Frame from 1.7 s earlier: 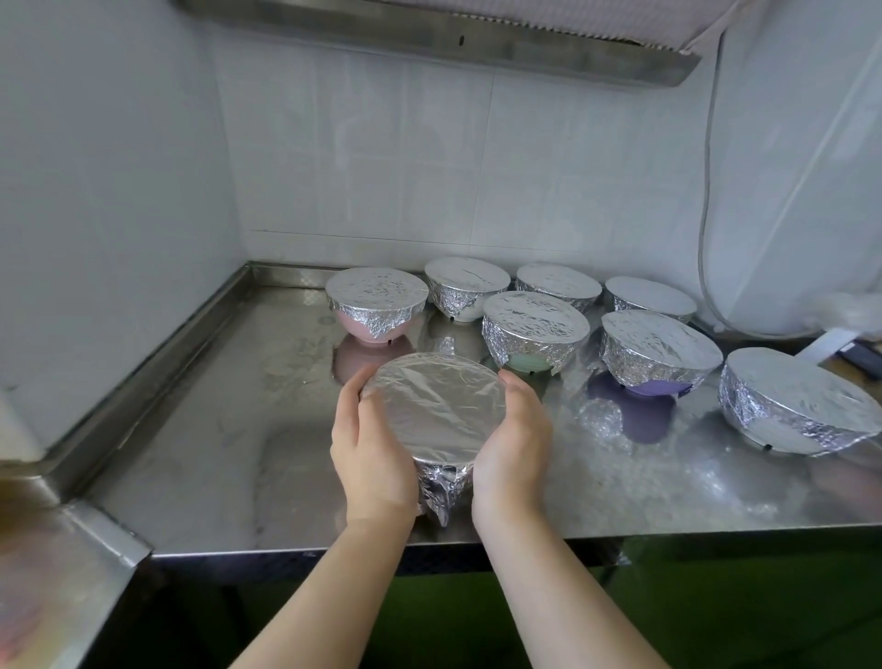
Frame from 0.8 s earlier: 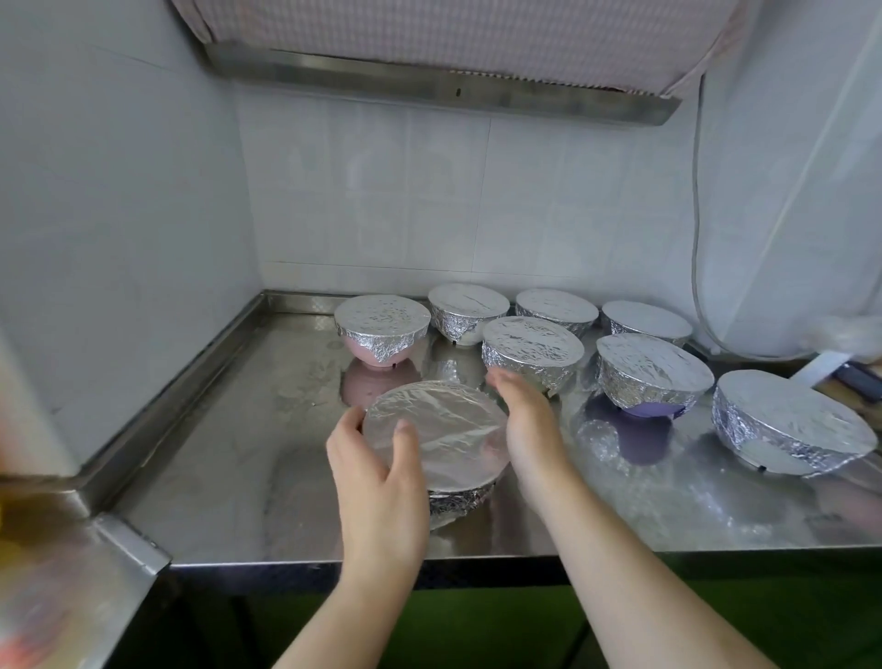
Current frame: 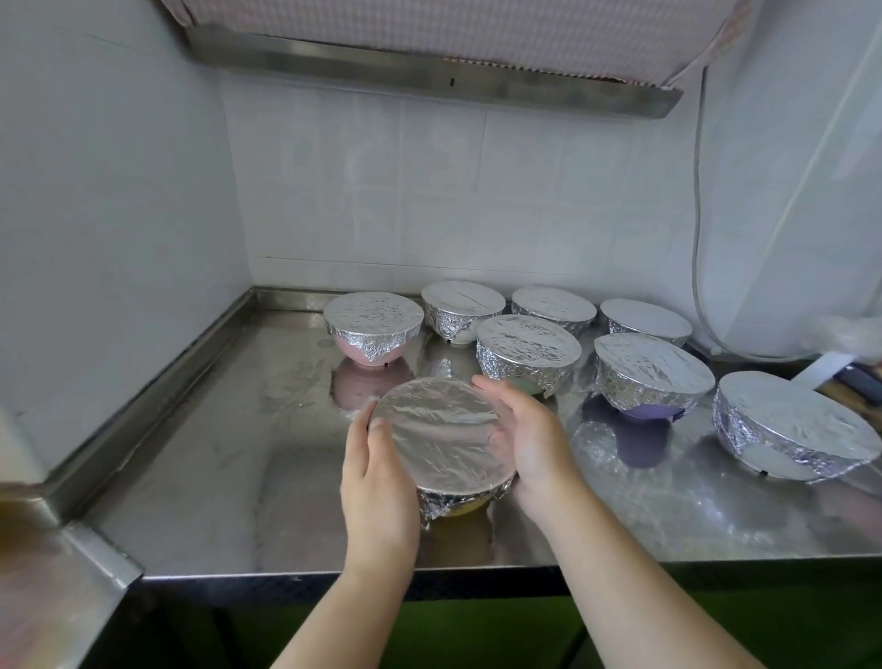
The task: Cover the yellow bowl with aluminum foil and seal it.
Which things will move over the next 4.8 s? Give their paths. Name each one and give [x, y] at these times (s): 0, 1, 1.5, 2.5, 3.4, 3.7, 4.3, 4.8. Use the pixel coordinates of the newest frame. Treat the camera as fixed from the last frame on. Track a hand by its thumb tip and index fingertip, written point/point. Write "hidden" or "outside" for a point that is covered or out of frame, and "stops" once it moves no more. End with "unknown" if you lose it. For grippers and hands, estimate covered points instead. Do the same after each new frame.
foil-covered yellow bowl: [444, 447] [449, 448] [450, 449] [462, 451] [454, 451] stops
left hand: [369, 423]/[373, 391] [373, 417]/[385, 406] [386, 416]/[380, 391] [400, 394]/[402, 371] [376, 417]/[406, 401] [390, 401]/[396, 390] [479, 525]/[402, 387] [459, 519]/[388, 378]
right hand: [494, 389]/[474, 375] [519, 415]/[495, 418] [496, 376]/[475, 371] [471, 362]/[454, 380] [526, 418]/[491, 409] [526, 400]/[501, 402] [469, 518]/[513, 387] [482, 524]/[527, 395]

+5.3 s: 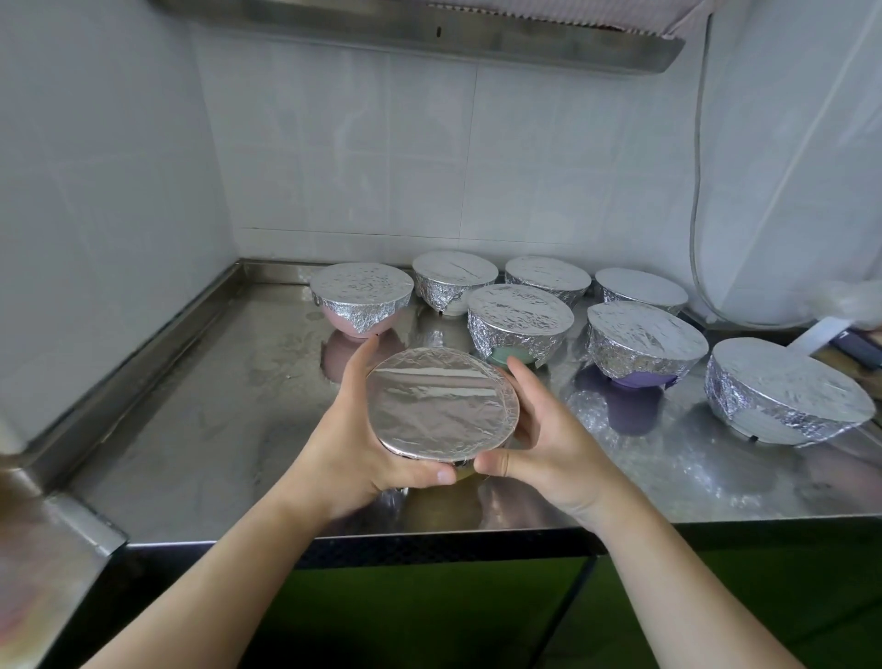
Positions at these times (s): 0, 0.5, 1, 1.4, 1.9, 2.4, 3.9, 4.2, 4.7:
left hand: [454, 482]/[386, 339] [459, 478]/[392, 342] [441, 485]/[382, 374] [424, 476]/[395, 389] [407, 461]/[400, 434] [370, 464]/[375, 477] [387, 458]/[379, 452] [390, 458]/[365, 431] [371, 483]/[362, 445]
right hand: [465, 483]/[500, 359] [458, 479]/[504, 353] [461, 479]/[514, 359] [454, 475]/[509, 363] [437, 464]/[520, 351] [439, 466]/[521, 353] [441, 465]/[514, 345] stops

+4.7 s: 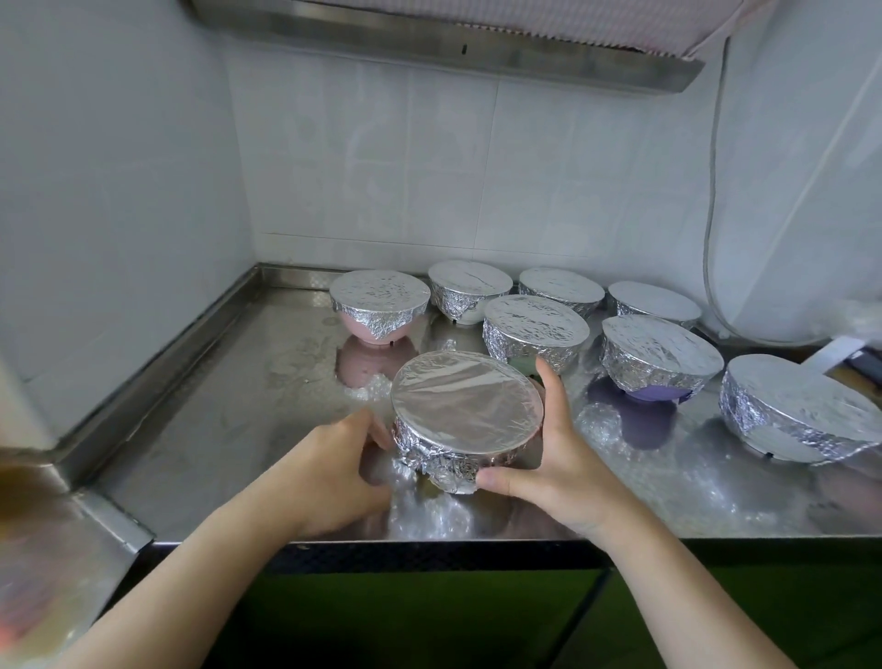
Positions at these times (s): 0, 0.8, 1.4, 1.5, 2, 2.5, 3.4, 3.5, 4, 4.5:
foil-covered yellow bowl: [466, 419] [463, 420] [455, 423] [453, 423] [455, 424] [451, 424] [449, 425] [449, 426] [461, 424] [463, 426]
left hand: [391, 488]/[383, 450] [420, 374]/[416, 355] [403, 369]/[424, 362] [400, 373]/[424, 367] [397, 376]/[431, 375] [412, 330]/[442, 341] [404, 358]/[437, 374] [404, 356]/[436, 375] [412, 356]/[424, 349] [399, 377]/[426, 380]
right hand: [470, 473]/[535, 354] [525, 372]/[509, 370] [524, 381]/[519, 363] [524, 381]/[516, 363] [516, 376]/[505, 364] [518, 376]/[517, 357] [520, 379]/[511, 363] [519, 382]/[510, 366] [492, 339]/[469, 336] [478, 334]/[459, 358]

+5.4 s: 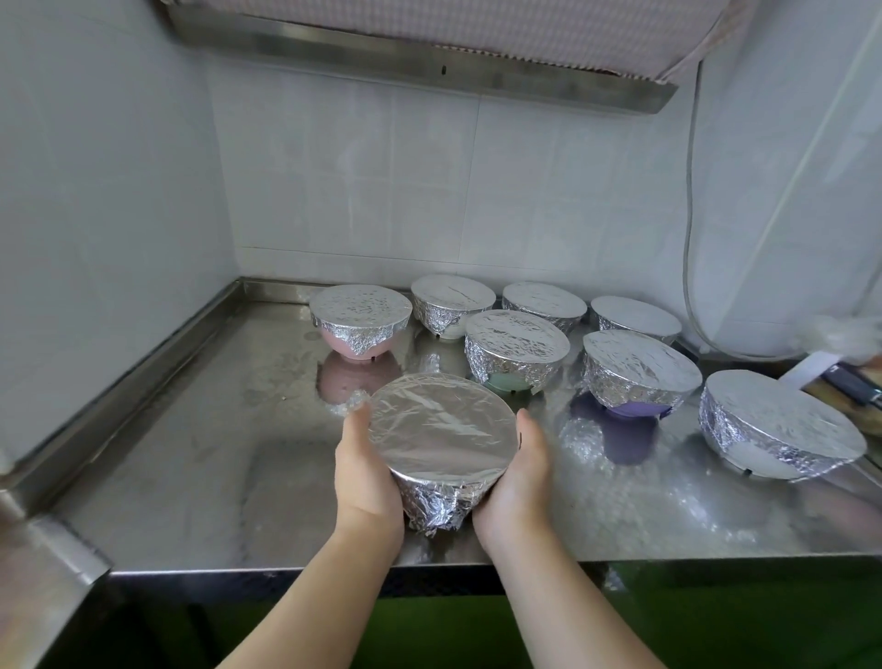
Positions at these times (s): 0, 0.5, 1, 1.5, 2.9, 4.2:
left hand: [369, 407]/[404, 402] [429, 433]/[397, 396] [450, 518]/[401, 403] [444, 522]/[405, 410] [466, 527]/[399, 403] [460, 514]/[394, 370]
right hand: [517, 411]/[482, 405] [523, 425]/[508, 408] [505, 441]/[495, 406] [456, 517]/[504, 398] [442, 527]/[504, 397] [446, 507]/[514, 377]

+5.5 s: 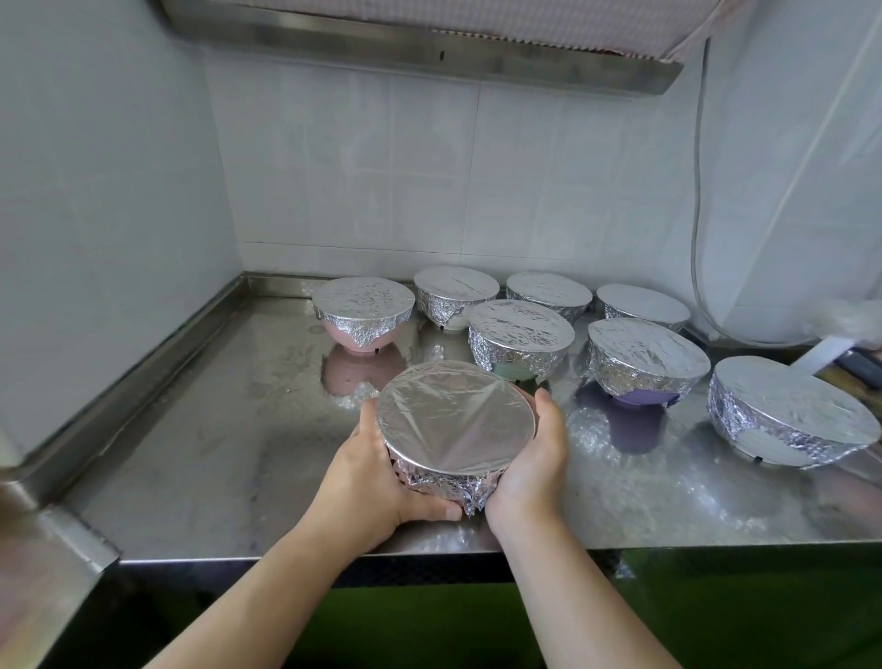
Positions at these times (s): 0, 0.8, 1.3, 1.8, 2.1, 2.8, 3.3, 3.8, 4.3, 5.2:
left hand: [465, 526]/[411, 402] [457, 507]/[415, 408] [377, 467]/[410, 414] [398, 412]/[403, 385] [385, 402]/[391, 393] [391, 401]/[393, 371] [386, 384]/[416, 384] [380, 401]/[369, 377] [379, 404]/[380, 377] [380, 396]/[402, 376]
right hand: [537, 390]/[504, 388] [551, 390]/[518, 388] [548, 396]/[511, 389] [544, 399]/[511, 396] [535, 409]/[508, 402] [445, 335]/[436, 374] [503, 358]/[472, 379] [518, 378]/[490, 375] [527, 370]/[489, 365] [538, 395]/[497, 379]

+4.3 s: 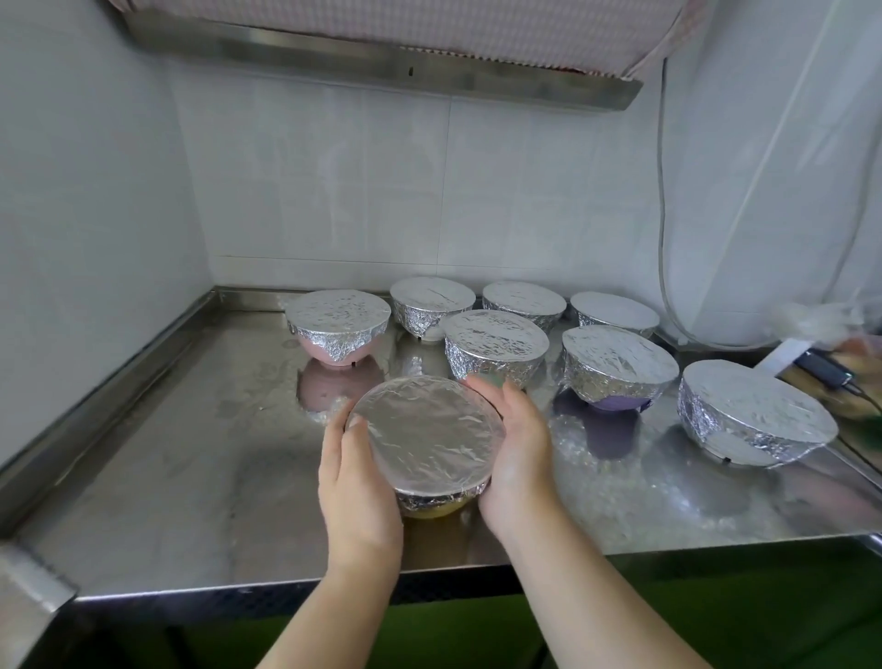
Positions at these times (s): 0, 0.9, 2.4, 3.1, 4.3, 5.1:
left hand: [351, 421]/[353, 393] [352, 413]/[375, 391] [337, 416]/[363, 395] [337, 420]/[348, 398] [334, 412]/[338, 407] [433, 537]/[366, 401]
right hand: [500, 381]/[463, 377] [512, 406]/[472, 391] [483, 397]/[444, 403] [412, 355]/[397, 388] [489, 431]/[473, 422] [423, 521]/[483, 387]

